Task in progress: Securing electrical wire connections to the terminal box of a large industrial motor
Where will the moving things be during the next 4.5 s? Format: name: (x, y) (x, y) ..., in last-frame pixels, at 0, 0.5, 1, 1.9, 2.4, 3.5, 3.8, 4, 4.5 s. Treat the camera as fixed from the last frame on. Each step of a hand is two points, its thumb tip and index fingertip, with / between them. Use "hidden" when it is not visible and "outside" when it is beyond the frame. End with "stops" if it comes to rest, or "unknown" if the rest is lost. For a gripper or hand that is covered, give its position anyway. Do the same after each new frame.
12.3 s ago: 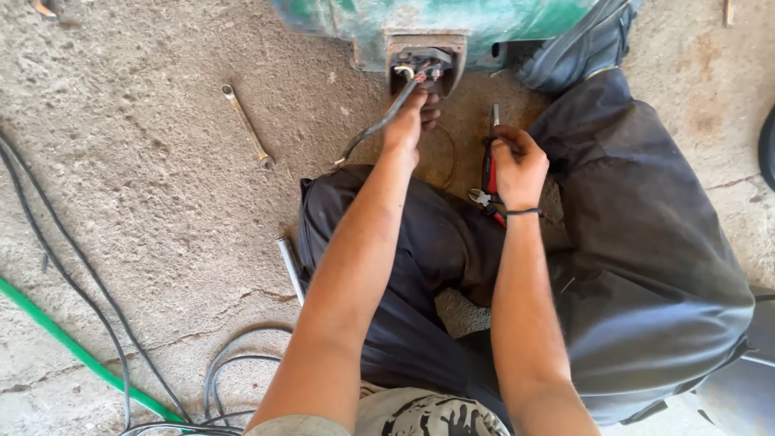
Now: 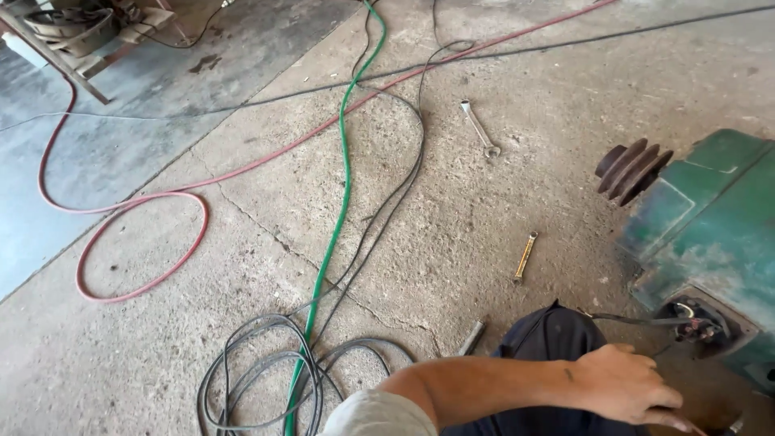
bare copper wire: hidden hidden hidden (688, 403) (670, 386) (649, 370) (647, 381) (649, 382) (639, 380)
red and black combination pliers: hidden (616, 364) (616, 364) (672, 413) outside (732, 417) (742, 415) stops
left hand: (677, 430)/(652, 410) (611, 396)/(622, 386) (635, 375)/(648, 379) (712, 413)/(718, 431) (728, 396)/(723, 418) (683, 370)/(682, 393) (673, 376)/(689, 396) (681, 382)/(705, 399) (670, 378)/(682, 389)

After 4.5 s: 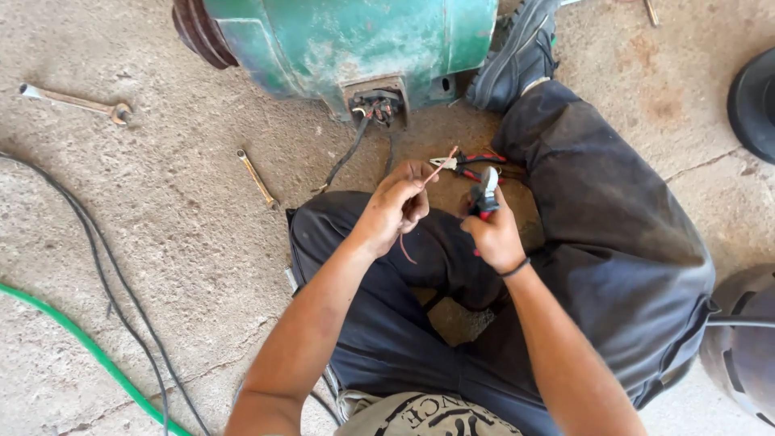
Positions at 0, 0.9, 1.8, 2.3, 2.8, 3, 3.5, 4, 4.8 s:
bare copper wire: (411, 200) (444, 202) (440, 202) (438, 203) (419, 217) (446, 210) (421, 216) (417, 184) (413, 202)
red and black combination pliers: (467, 162) (467, 162) (467, 162) (467, 162) (467, 162) (467, 162) (467, 162) (462, 158) (483, 233)
red and black diagonal cutters: (486, 201) (473, 209) (466, 210) (466, 209) (466, 208) (461, 206) (447, 199) stops
left hand: (422, 179)/(437, 175) (455, 195)/(460, 202) (452, 195)/(459, 199) (450, 196)/(454, 201) (435, 191)/(453, 190) (451, 210)/(462, 208) (460, 230)/(456, 224) (418, 184)/(428, 184) (445, 205)/(453, 188)
right hand: (464, 226)/(468, 204) (458, 227)/(453, 200) (448, 226)/(447, 199) (458, 222)/(455, 207) (468, 223)/(474, 199) (460, 205)/(451, 196) (463, 226)/(465, 218) (471, 182)/(486, 148) (478, 273)/(467, 215)

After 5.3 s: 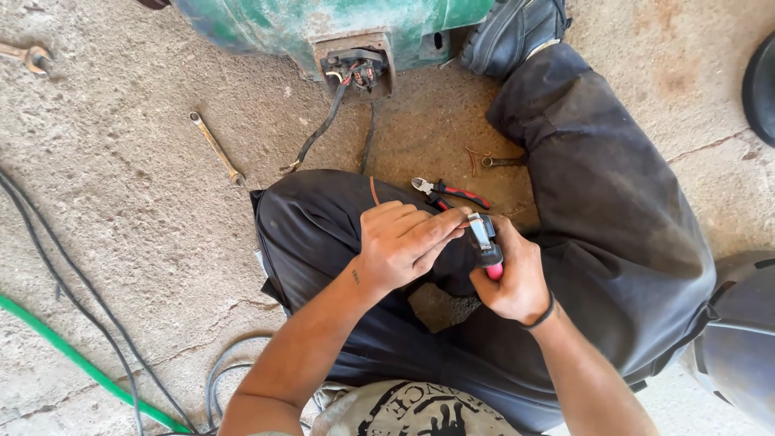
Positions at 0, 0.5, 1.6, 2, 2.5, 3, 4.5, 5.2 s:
bare copper wire: (415, 220) (428, 224) (435, 221) (436, 223) (451, 220) (458, 221) (468, 219) (460, 217)
red and black combination pliers: (486, 245) (478, 243) (479, 240) (471, 240) (478, 241) (480, 241) (463, 245) (460, 247)
left hand: (459, 227)/(465, 213) (458, 223)/(462, 213) (439, 225)/(453, 212) (441, 223)/(451, 214) (437, 226)/(449, 216) (438, 228)/(452, 218) (431, 229)/(439, 228) (423, 233)/(428, 233)
right hand: (483, 269)/(476, 222) (469, 269)/(467, 227) (473, 268)/(464, 238) (461, 266)/(462, 224) (477, 267)/(470, 221) (476, 262)/(470, 234) (456, 264)/(455, 222) (463, 265)/(455, 219)

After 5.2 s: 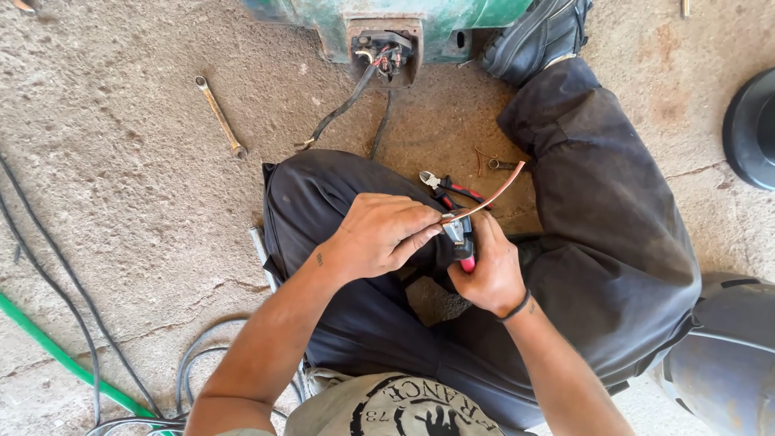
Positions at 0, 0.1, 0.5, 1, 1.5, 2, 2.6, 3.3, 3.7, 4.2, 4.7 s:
bare copper wire: (472, 211) (473, 214) (484, 209) (493, 214) (462, 197) (464, 191) (480, 201) (480, 201) (475, 200) (463, 184) (474, 187)
red and black combination pliers: (460, 242) (460, 242) (469, 238) (465, 237) (448, 231) (461, 221) (451, 233) (452, 235) (464, 231) (443, 215) (454, 212)
left hand: (435, 224)/(438, 225) (436, 223)/(439, 224) (429, 220)/(438, 217) (440, 222)/(450, 219) (423, 214)/(424, 210) (414, 212)/(417, 214) (423, 219)/(431, 212) (417, 216)/(426, 212) (416, 217)/(426, 211) (486, 262)/(471, 183) (475, 249)/(450, 156)
right hand: (460, 261)/(456, 215) (459, 262)/(457, 218) (465, 260)/(464, 214) (458, 255)/(458, 208) (443, 260)/(447, 203) (457, 254)/(454, 216) (449, 261)/(445, 212) (451, 263)/(447, 207) (456, 258)/(456, 218) (441, 234)/(456, 192) (440, 245)/(456, 192)

